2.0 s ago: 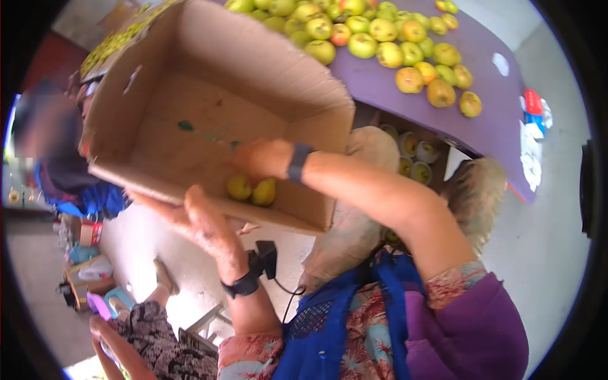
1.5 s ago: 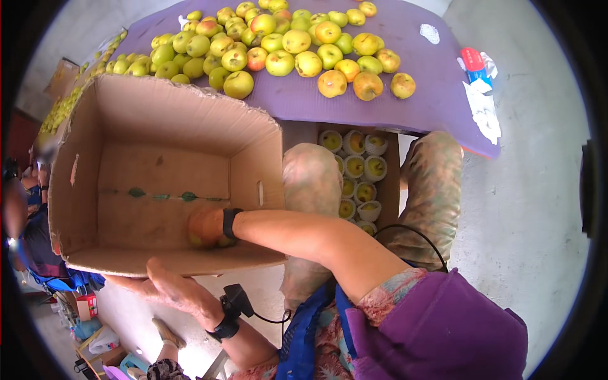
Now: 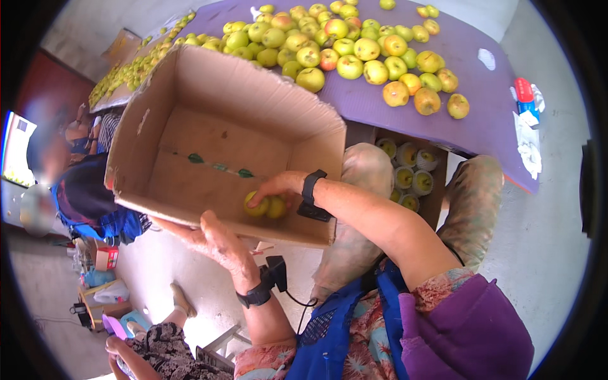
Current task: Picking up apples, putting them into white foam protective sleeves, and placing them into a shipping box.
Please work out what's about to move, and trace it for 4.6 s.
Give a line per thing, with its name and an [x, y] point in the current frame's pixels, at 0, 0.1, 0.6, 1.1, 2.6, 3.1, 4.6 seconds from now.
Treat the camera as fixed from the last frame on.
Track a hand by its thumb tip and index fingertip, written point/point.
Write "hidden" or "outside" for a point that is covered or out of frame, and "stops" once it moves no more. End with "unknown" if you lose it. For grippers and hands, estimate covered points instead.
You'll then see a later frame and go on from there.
open brown cardboard box: [226, 147] [227, 148] [244, 145] [253, 146] [230, 305] [260, 311] [258, 321]
pair of yellow-green apples: [265, 205] [260, 201] [340, 80] [467, 62] [469, 95] stops
left hand: [204, 216]/[152, 206] [203, 222]/[150, 209] [198, 221]/[148, 211] [197, 215]/[148, 203] [198, 341]/[171, 329] [229, 332]/[211, 325] [401, 183]/[412, 178]
right hand: [248, 208]/[256, 204] [245, 199]/[249, 199] [356, 63]/[325, 68] [459, 67]/[465, 64] [480, 94]/[481, 91] [485, 98]/[490, 91] [497, 112]/[501, 108]

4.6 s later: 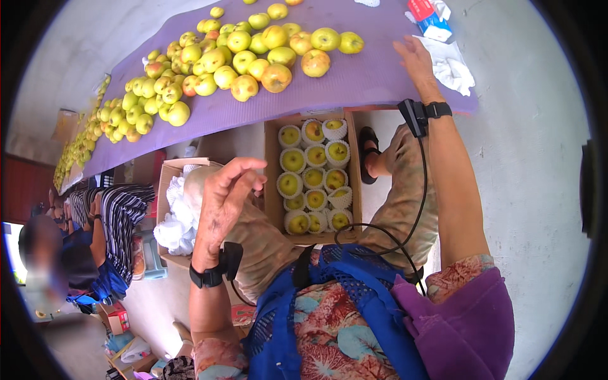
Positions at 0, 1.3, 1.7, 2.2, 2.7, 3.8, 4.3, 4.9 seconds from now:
left hand: [252, 176]/[264, 165] [297, 112]/[305, 117] [262, 89]/[275, 104] [193, 99]/[196, 96] [198, 216]/[162, 209] [225, 203]/[204, 191] [229, 201]/[203, 191] [218, 207]/[207, 199]
right hand: [394, 43]/[404, 37] [356, 37]/[365, 19] [301, 73]/[290, 54] [280, 110]/[269, 101] [277, 116]/[271, 112] stops

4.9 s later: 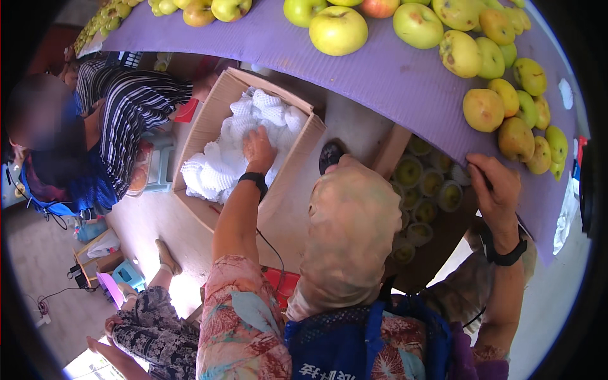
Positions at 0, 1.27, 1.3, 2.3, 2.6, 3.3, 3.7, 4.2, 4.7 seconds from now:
bunch of white foam sleeves: [253, 138] [238, 118] [235, 114] hidden hidden [567, 146] [563, 150] [566, 137] [566, 137]
left hand: [272, 149]/[263, 133] [238, 153]/[204, 133] [238, 150]/[202, 130] unknown
right hand: [474, 166]/[473, 160] [492, 180]/[495, 177] [494, 181]/[496, 178] [505, 201]/[504, 201] [518, 213]/[519, 214] [471, 219]/[477, 223] [472, 222]/[475, 225] [462, 207]/[460, 204] [483, 210]/[488, 193]

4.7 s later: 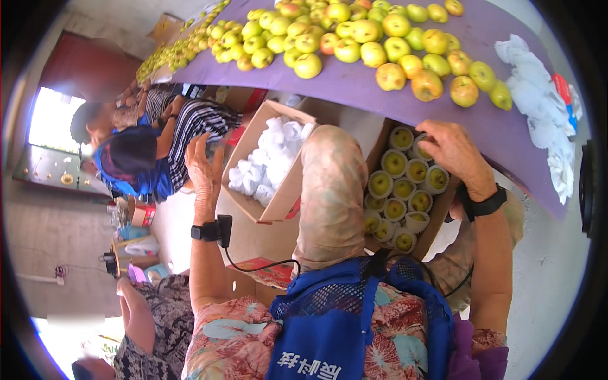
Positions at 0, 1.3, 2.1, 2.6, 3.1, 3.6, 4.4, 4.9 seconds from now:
bunch of white foam sleeves: hidden [266, 181] [276, 186] [277, 187] [274, 184] [265, 177] [238, 171] [218, 172]
left hand: [220, 148]/[207, 135] [267, 189]/[248, 172] [270, 191]/[256, 178] [269, 184]/[258, 183] [262, 188]/[255, 179] [259, 194]/[247, 181] [241, 192]/[224, 177] [221, 192]/[202, 179]
right hand: [423, 146]/[422, 132] [439, 137]/[437, 129] [458, 143]/[455, 138] [463, 143]/[461, 140] [460, 139]/[458, 136] [443, 130]/[442, 129] [435, 127]/[436, 127] [428, 126]/[430, 125]

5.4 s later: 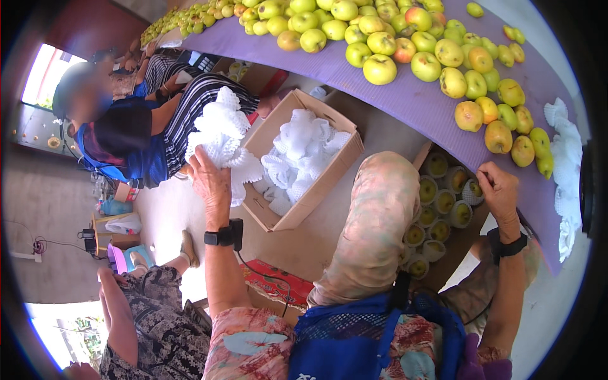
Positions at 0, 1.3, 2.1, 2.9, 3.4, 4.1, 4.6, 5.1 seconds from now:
bunch of white foam sleeves: [224, 141] hidden [550, 111] stops
right hand: [480, 173]/[484, 172] [496, 207]/[502, 214] [508, 225]/[510, 220] [488, 202]/[494, 203] [504, 181]/[507, 173] [548, 139]/[554, 135] [557, 146]/[558, 143] [550, 145]/[557, 141]

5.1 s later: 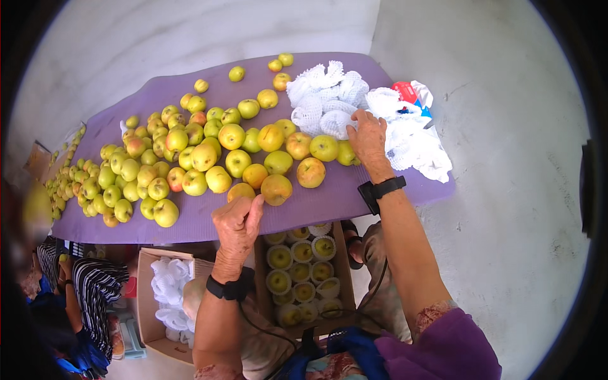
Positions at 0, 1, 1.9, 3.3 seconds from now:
single white foam sleeve: [337, 123] [276, 187] [262, 251] [278, 276]
left hand: [260, 196]/[251, 212] [262, 202]/[247, 167] [255, 244]/[245, 237] [269, 274]/[264, 257]
right hand: [348, 128]/[353, 117] [291, 181]/[284, 161] [275, 246]/[272, 229] [289, 270]/[285, 259]

